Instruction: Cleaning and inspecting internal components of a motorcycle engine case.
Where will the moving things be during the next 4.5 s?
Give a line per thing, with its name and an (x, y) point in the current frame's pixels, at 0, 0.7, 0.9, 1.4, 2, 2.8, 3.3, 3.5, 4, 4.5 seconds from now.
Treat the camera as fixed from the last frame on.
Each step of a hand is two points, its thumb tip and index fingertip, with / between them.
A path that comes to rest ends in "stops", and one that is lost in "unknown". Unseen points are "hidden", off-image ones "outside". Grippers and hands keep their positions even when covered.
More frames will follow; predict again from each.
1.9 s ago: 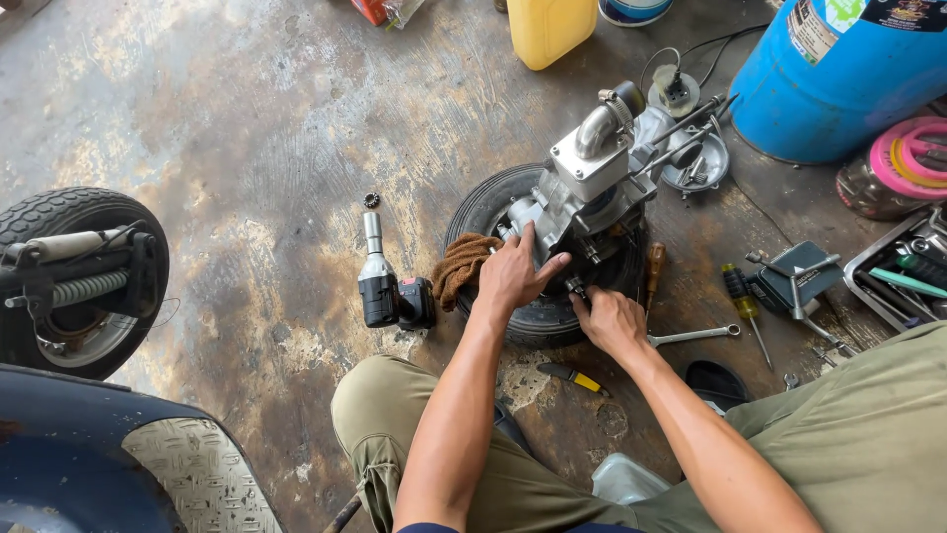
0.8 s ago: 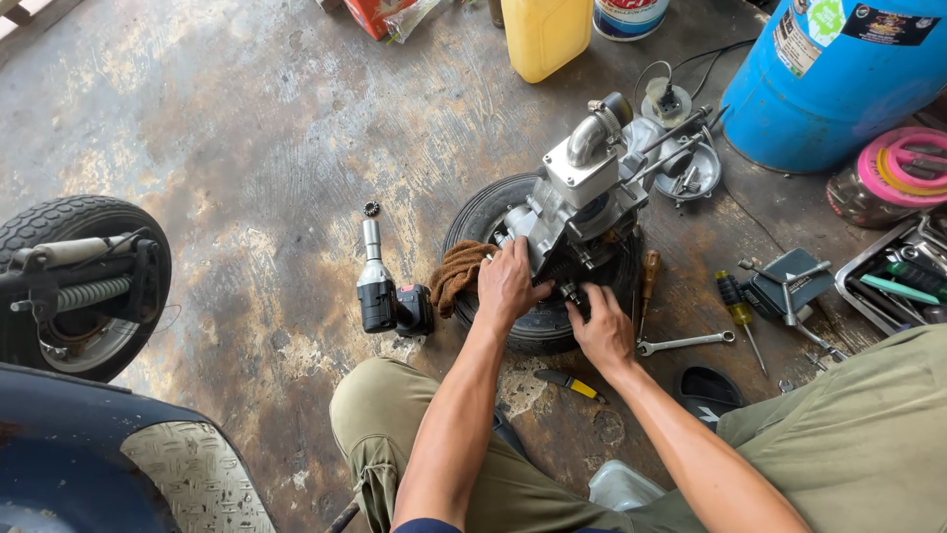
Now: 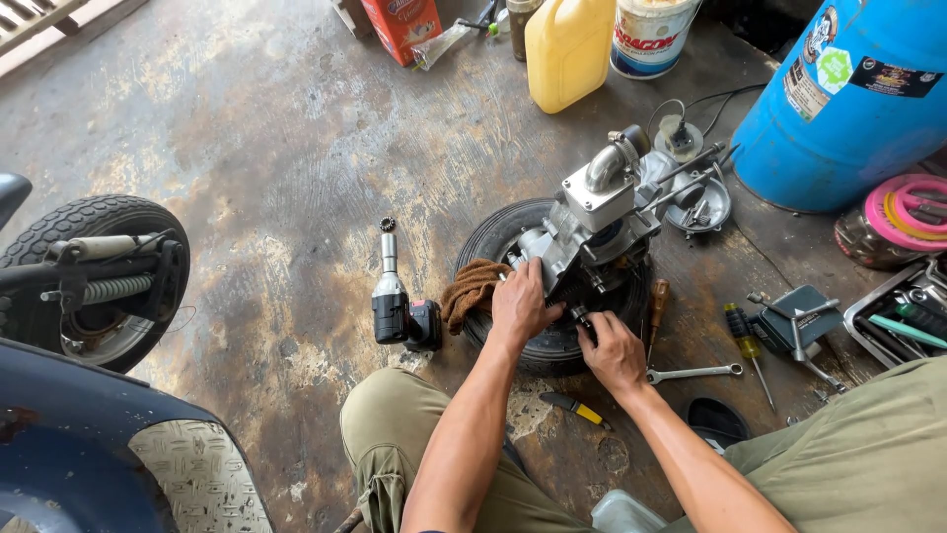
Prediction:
right hand: (579, 329)/(588, 320) (573, 320)/(593, 325) (576, 316)/(594, 330) (580, 306)/(580, 334) (576, 317)/(592, 331) (580, 319)/(596, 325) (583, 306)/(581, 334) (576, 319)/(606, 315) stops

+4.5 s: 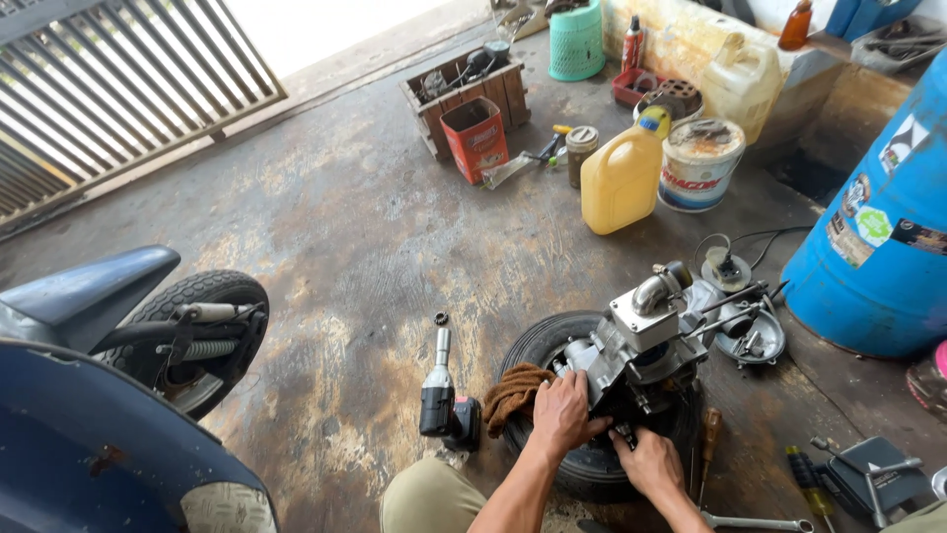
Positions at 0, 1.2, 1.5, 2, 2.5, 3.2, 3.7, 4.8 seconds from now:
left hand: (607, 419)/(578, 381) (607, 422)/(576, 386) (610, 420)/(577, 379) (610, 425)/(582, 385) (604, 427)/(580, 378) (606, 419)/(573, 363) (590, 408)/(568, 360) (582, 416)/(568, 372)
right hand: (615, 436)/(633, 446) (615, 439)/(633, 456) (617, 429)/(611, 451) (617, 436)/(633, 454) (617, 440)/(635, 449) (813, 437)/(760, 447) (773, 447)/(773, 444) (686, 437)/(691, 432)

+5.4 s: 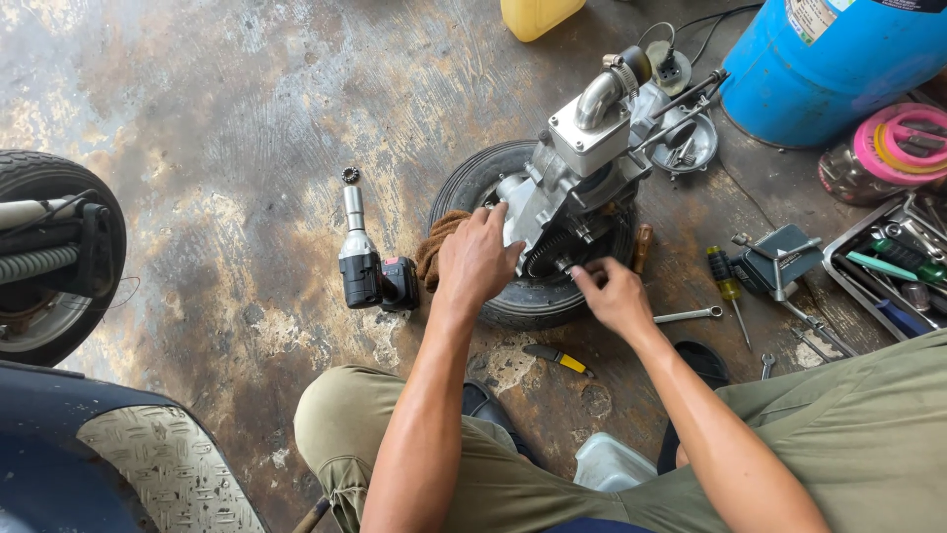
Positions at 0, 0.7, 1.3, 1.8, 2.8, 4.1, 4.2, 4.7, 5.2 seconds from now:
left hand: (517, 247)/(500, 206) (540, 270)/(533, 236) (536, 271)/(533, 237) (534, 268)/(532, 236) (552, 255)/(520, 205) (559, 258)/(522, 211) (558, 258)/(522, 210) (558, 255)/(524, 203) (549, 264)/(522, 208)

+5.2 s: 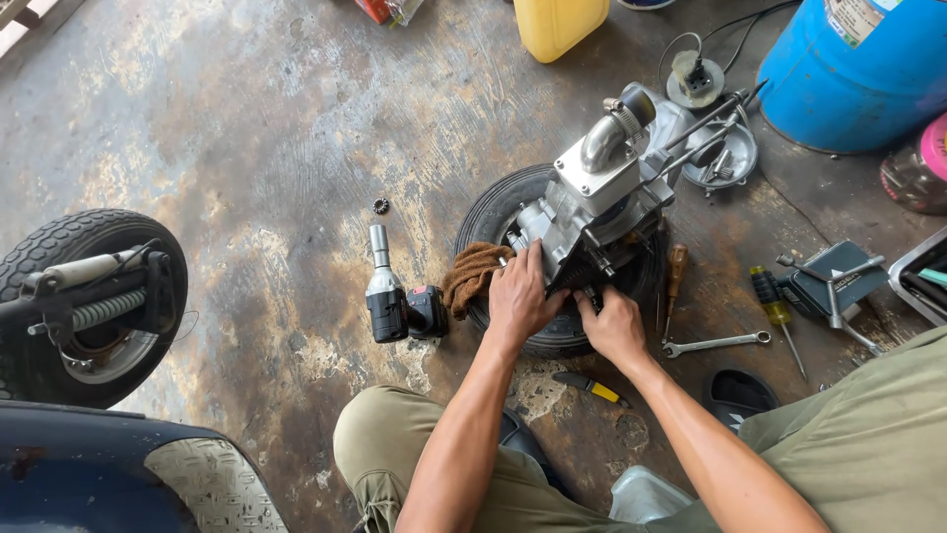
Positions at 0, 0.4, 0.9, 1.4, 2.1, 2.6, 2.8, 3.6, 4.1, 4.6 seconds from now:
right hand: (580, 299)/(597, 306) (584, 288)/(580, 317) (589, 307)/(599, 321) (574, 302)/(595, 299) (579, 302)/(590, 312) (585, 304)/(589, 314) (583, 304)/(588, 309) (583, 296)/(595, 305) (588, 292)/(576, 311) (584, 302)/(590, 317)

